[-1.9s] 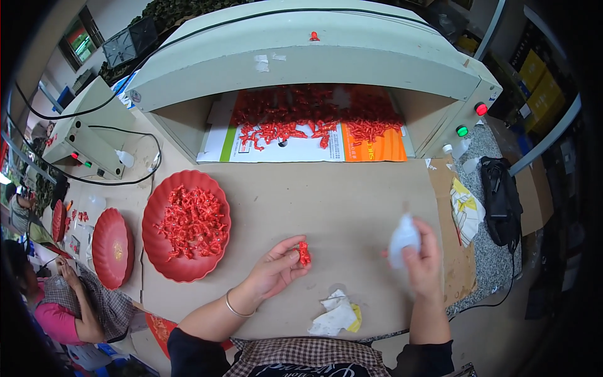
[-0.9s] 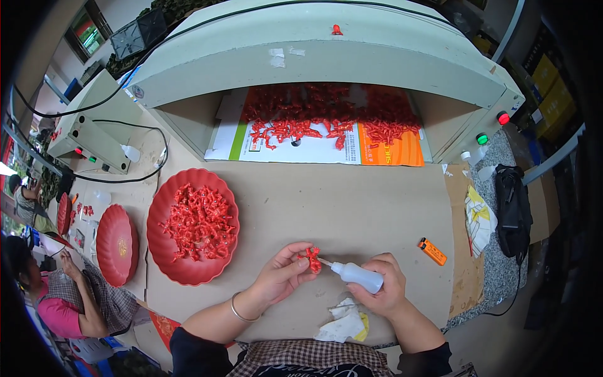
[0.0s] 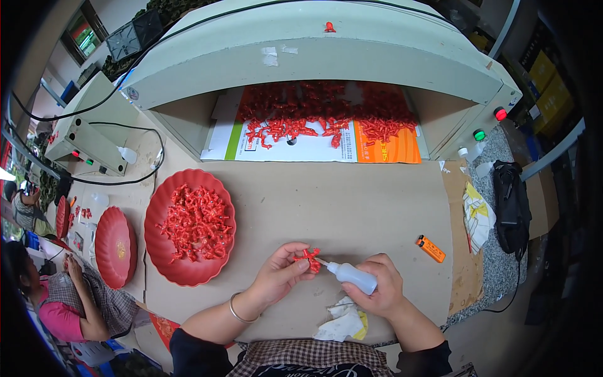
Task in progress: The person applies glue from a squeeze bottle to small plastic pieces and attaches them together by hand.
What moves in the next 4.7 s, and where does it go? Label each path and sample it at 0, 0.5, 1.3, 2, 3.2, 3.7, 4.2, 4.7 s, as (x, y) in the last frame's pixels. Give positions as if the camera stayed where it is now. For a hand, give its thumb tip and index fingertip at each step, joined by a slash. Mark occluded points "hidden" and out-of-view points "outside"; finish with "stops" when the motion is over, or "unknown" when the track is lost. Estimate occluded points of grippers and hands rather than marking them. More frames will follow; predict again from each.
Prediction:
white glue squeeze bottle: (355, 277) (355, 277) (392, 245) (401, 233) stops
small red plastic figure: (312, 260) (312, 260) (309, 264) (311, 261) (325, 273) (322, 271) (320, 267) (317, 270)
left hand: (303, 262)/(308, 247) (303, 262)/(308, 246) (299, 266)/(307, 256) (302, 264)/(310, 253) (317, 271)/(324, 262) (315, 268)/(323, 261) (311, 265)/(320, 253) (308, 264)/(321, 254)
right hand: (344, 285)/(361, 267) (343, 284)/(359, 268) (398, 247)/(392, 230) (419, 241)/(438, 226) (333, 268)/(332, 267) (330, 266)/(329, 266) (330, 265)/(326, 263) (331, 267)/(325, 255)

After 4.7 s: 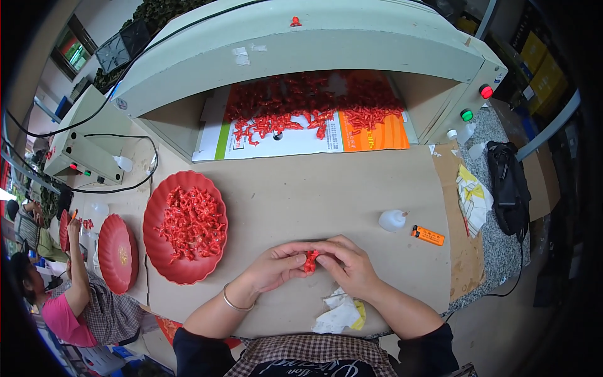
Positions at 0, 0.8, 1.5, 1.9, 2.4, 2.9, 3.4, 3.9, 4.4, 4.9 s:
small red plastic figure: (310, 261) (310, 256) (309, 257) (309, 252) (304, 247) (311, 254) (314, 262) stops
left hand: (300, 256)/(313, 245) (303, 261)/(308, 251) (304, 262)/(310, 254) (304, 256)/(310, 246) (293, 247)/(305, 233) (299, 255)/(307, 243) (310, 264)/(314, 253) (310, 264)/(314, 254) (309, 265)/(316, 253) (304, 264)/(312, 255)
right hand: (323, 258)/(316, 246) (323, 263)/(324, 256) (321, 263)/(321, 258) (322, 257)/(319, 252) (324, 254)/(321, 247) (324, 253)/(319, 246) (323, 257)/(320, 255) (321, 257)/(318, 257) (320, 261)/(323, 255) (315, 273)/(319, 263)

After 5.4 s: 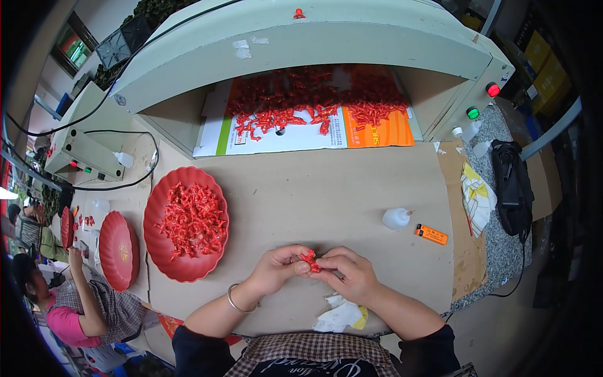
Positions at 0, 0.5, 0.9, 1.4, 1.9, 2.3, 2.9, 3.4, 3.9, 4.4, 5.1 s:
small red plastic figure: (311, 261) (313, 263) (311, 260) (313, 264) (314, 261) (314, 257) (302, 244) (283, 234) (279, 233) (272, 235) hidden
left hand: (305, 264)/(313, 255) (308, 267)/(315, 258) (305, 264)/(312, 252) (307, 267)/(314, 257) (307, 265)/(314, 256) (306, 259)/(313, 239) (292, 246)/(301, 225) (276, 239)/(280, 214) (271, 237)/(277, 213) (266, 240)/(268, 215) (275, 186)/(273, 166)
right hand: (317, 275)/(320, 263) (318, 276)/(323, 264) (316, 273)/(320, 262) (317, 276)/(322, 266) (317, 274)/(322, 263) (317, 271)/(322, 258) (327, 264)/(323, 255) (332, 260)/(330, 255) (333, 261)/(332, 256) (333, 262)/(334, 260) (326, 266)/(334, 262)

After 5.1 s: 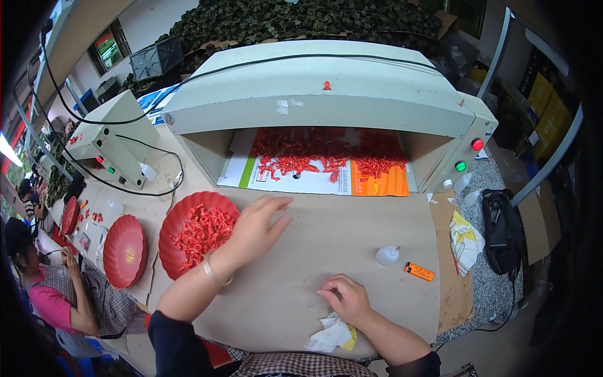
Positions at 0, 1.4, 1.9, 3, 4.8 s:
white glue squeeze bottle: (387, 255) (388, 254) (393, 260) (347, 287) hidden
left hand: (286, 218)/(287, 201) (297, 280)/(305, 265) (302, 280)/(313, 267) (294, 279)/(306, 263) (293, 281)/(307, 267)
right hand: (322, 291)/(329, 289) (390, 258)/(408, 235) (389, 262)/(400, 242) (342, 295)/(356, 279) unknown

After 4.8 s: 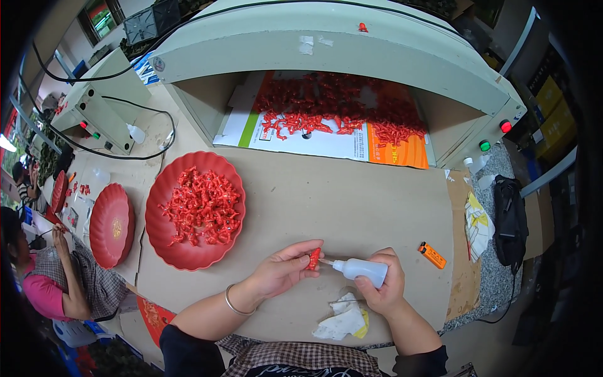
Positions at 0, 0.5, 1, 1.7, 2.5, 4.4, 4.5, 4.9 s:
orange lighter: (432, 255) (432, 255) (432, 255) (435, 244) (416, 261) (413, 252) (413, 252) (420, 248)

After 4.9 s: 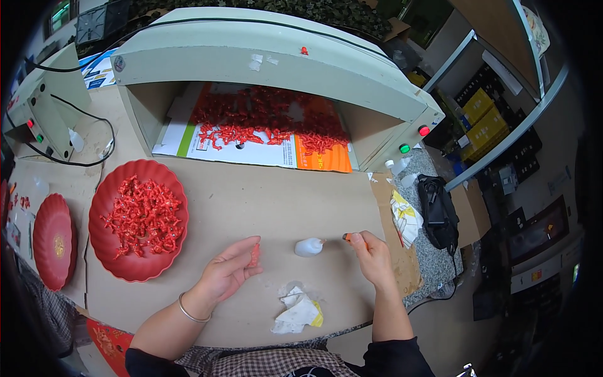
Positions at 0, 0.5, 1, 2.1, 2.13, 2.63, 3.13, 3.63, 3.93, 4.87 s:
white glue squeeze bottle: (309, 247) (309, 247) (309, 247) (320, 237) (323, 235) (312, 249) (307, 257) stops
right hand: (352, 235)/(354, 243) (351, 240)/(353, 250) (340, 236)/(341, 248) (313, 251)/(315, 229) (319, 245)/(321, 225) (309, 261)/(314, 242) (301, 269)/(311, 252) (299, 269)/(309, 252) stops

